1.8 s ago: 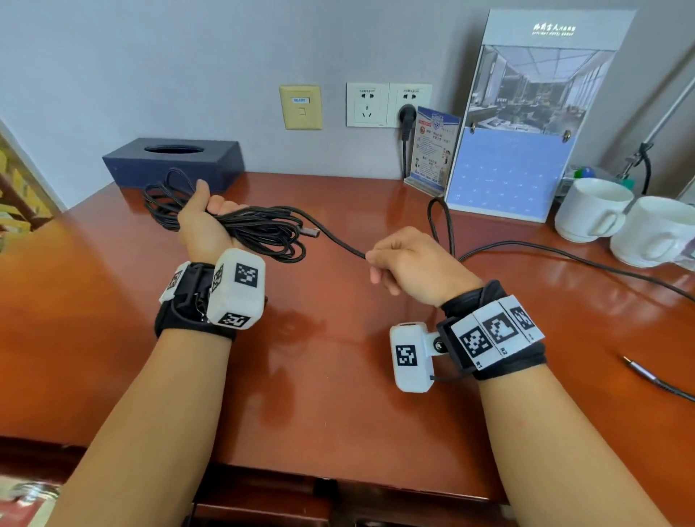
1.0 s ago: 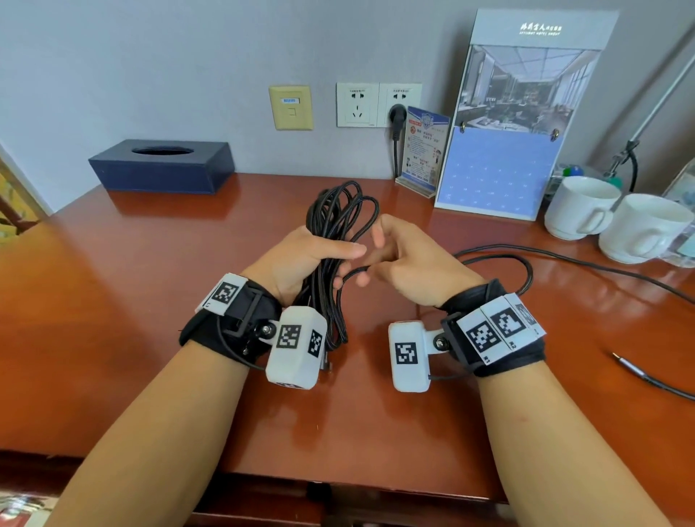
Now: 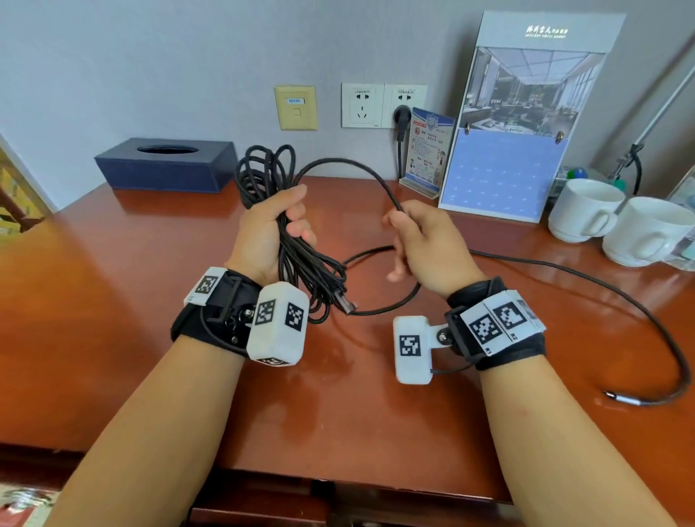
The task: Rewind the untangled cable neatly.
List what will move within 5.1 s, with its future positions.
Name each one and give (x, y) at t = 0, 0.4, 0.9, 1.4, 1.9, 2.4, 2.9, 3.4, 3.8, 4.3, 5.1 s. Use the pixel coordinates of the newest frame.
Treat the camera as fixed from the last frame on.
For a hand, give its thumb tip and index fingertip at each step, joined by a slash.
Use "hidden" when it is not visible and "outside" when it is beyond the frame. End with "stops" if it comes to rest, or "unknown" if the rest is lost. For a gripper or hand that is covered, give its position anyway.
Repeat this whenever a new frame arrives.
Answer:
long black cable: (287, 233) (331, 247) (312, 236) (248, 226) (260, 224) (222, 221) (270, 231) (311, 249) (259, 228) (309, 248) (326, 264)
left hand: (303, 191)/(290, 204) (364, 220)/(348, 230) (326, 206)/(326, 209) (237, 176)/(235, 203) (261, 180)/(259, 200) (197, 160)/(211, 181) (286, 177)/(289, 190) (336, 208)/(339, 218) (276, 169)/(285, 180) (347, 217)/(335, 222) (367, 248)/(369, 249)
right hand: (395, 216)/(388, 233) (353, 239)/(353, 265) (345, 241)/(347, 265) (360, 236)/(354, 270) (353, 264)/(351, 289) (355, 244)/(354, 280) (355, 280)/(365, 293) (357, 294)/(355, 300) (369, 274)/(378, 289) (375, 276)/(387, 285) (367, 242)/(399, 258)

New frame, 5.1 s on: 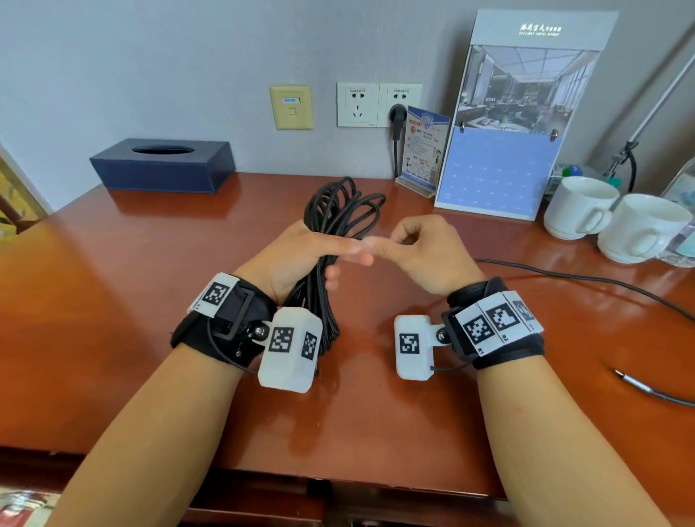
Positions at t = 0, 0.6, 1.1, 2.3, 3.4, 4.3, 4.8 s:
long black cable: (321, 263) (308, 249) (296, 244) (319, 248) (246, 228) (212, 221) (258, 209)
left hand: (362, 247)/(364, 247) (341, 223)/(329, 228) (315, 206)/(305, 216) (333, 224)/(335, 223) (235, 200)/(235, 215) (182, 182)/(201, 203) (278, 175)/(264, 185)
right hand: (362, 241)/(394, 256) (378, 222)/(373, 243) (373, 233)/(346, 213) (339, 246)/(334, 240) (359, 230)/(356, 241) (370, 240)/(362, 250) (335, 269)/(328, 280)

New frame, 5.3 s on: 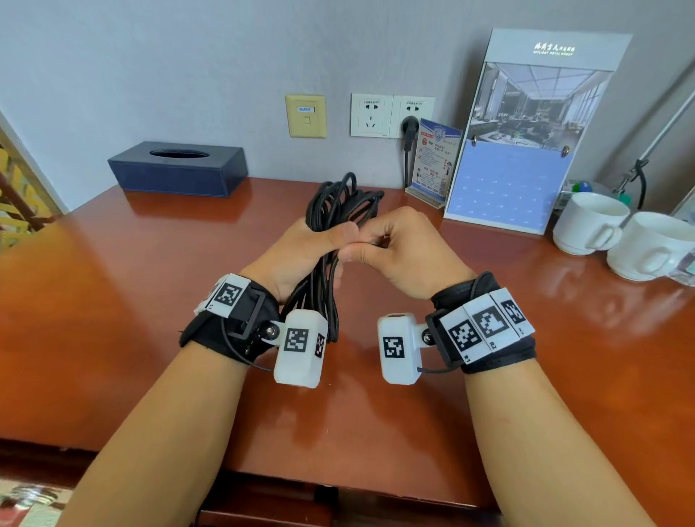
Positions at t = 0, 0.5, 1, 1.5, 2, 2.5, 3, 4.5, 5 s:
long black cable: (325, 259) (322, 254) (299, 238) (323, 257) (277, 231) (324, 251) (284, 235) (302, 221) (302, 235)
left hand: (367, 232)/(358, 245) (349, 231)/(345, 232) (319, 207)/(310, 216) (348, 234)/(339, 239) (278, 195)/(271, 209) (357, 221)/(334, 225) (287, 206)/(274, 207) (344, 227)/(313, 205) (322, 199)/(312, 214)
right hand: (338, 248)/(365, 263) (360, 208)/(375, 195) (388, 210)/(375, 205) (377, 225)/(355, 200) (381, 231)/(356, 225) (353, 249)/(348, 268) (363, 249)/(351, 247) (379, 226)/(382, 251) (364, 238)/(371, 265)

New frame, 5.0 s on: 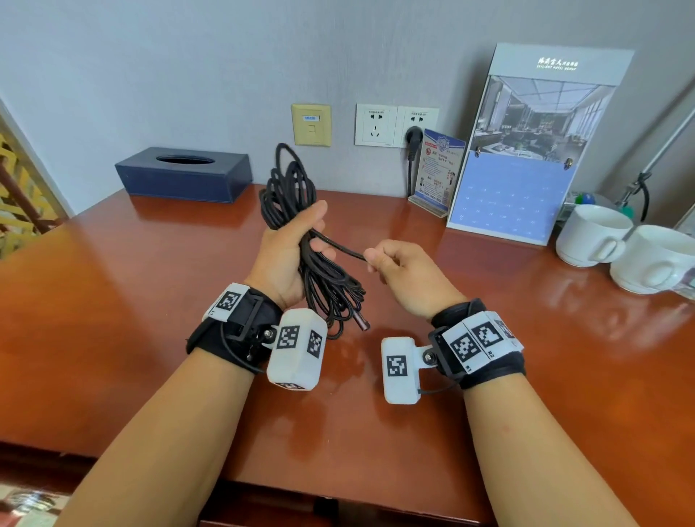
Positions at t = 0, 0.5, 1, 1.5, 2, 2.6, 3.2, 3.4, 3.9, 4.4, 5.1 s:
long black cable: (306, 243) (305, 249) (272, 231) (314, 247) (328, 262) (336, 261) (366, 258) (375, 267) (328, 217) (293, 235) (369, 302)
left hand: (327, 208)/(317, 222) (330, 218)/(337, 231) (276, 195)/(268, 207) (337, 223)/(333, 224) (356, 246)/(348, 239) (376, 233)/(359, 232) (373, 292)/(369, 274) (389, 313)/(391, 289) (371, 257)/(358, 244) (335, 230)/(306, 225) (380, 317)/(399, 259)
right hand: (367, 248)/(374, 274) (367, 287)/(372, 302) (365, 277)/(349, 280) (389, 283)/(380, 276) (417, 245)/(401, 243) (406, 196)/(396, 202) (378, 192)/(386, 198) (382, 167)/(392, 171) (387, 212)/(402, 241) (327, 282)/(353, 291) (376, 223)/(397, 233)

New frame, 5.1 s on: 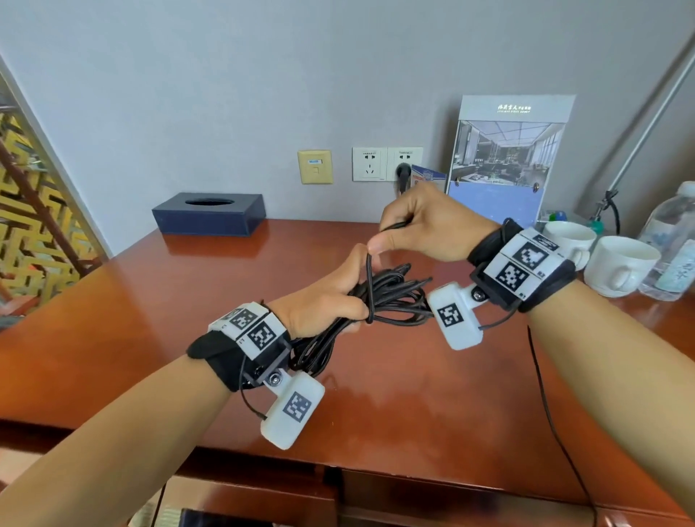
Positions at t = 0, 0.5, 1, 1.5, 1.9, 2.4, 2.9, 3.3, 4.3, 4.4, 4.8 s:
long black cable: (358, 304) (332, 278) (317, 299) (341, 309) (348, 317) (372, 318) (363, 322) (349, 286) (337, 296) (341, 295) (341, 291)
left hand: (367, 315)/(383, 272) (376, 267)/(363, 239) (347, 256)/(327, 265) (350, 294)/(361, 270) (368, 325)/(364, 287) (375, 332)/(373, 310) (378, 333)/(374, 320) (372, 303)/(361, 258) (346, 281)/(349, 251) (349, 289)/(350, 241) (356, 273)/(345, 255)
right hand: (358, 243)/(377, 250) (362, 257)/(356, 283) (329, 279)/(338, 274) (350, 268)/(377, 280) (342, 289)/(372, 297) (359, 249)/(380, 263) (393, 241)/(406, 259) (387, 250)/(386, 264) (344, 274)/(339, 287) (349, 277)/(338, 284) (355, 281)/(340, 270)

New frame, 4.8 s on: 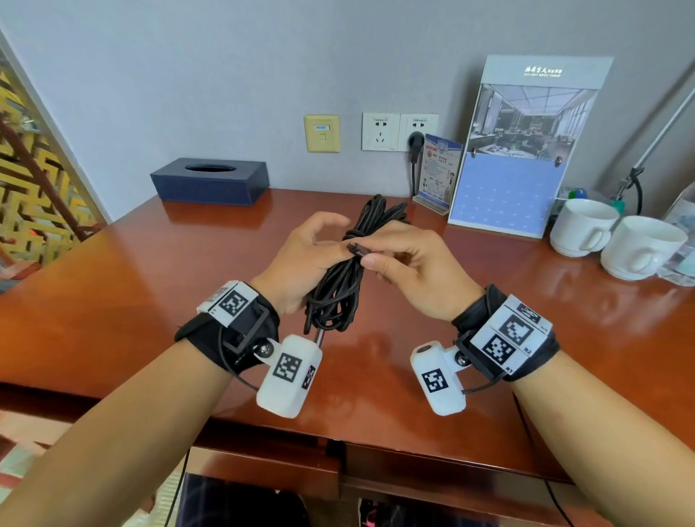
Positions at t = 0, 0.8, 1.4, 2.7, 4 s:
long black cable: (350, 264) (363, 256) (367, 267) (393, 312) (389, 325)
left hand: (366, 245)/(354, 227) (339, 276)/(360, 243) (357, 281)/(361, 257) (356, 311)/(371, 295) (370, 306)/(368, 298)
right hand: (365, 253)/(349, 241) (379, 250)/(372, 249) (372, 267)/(371, 270) (382, 289)/(391, 308) (382, 307)/(379, 316)

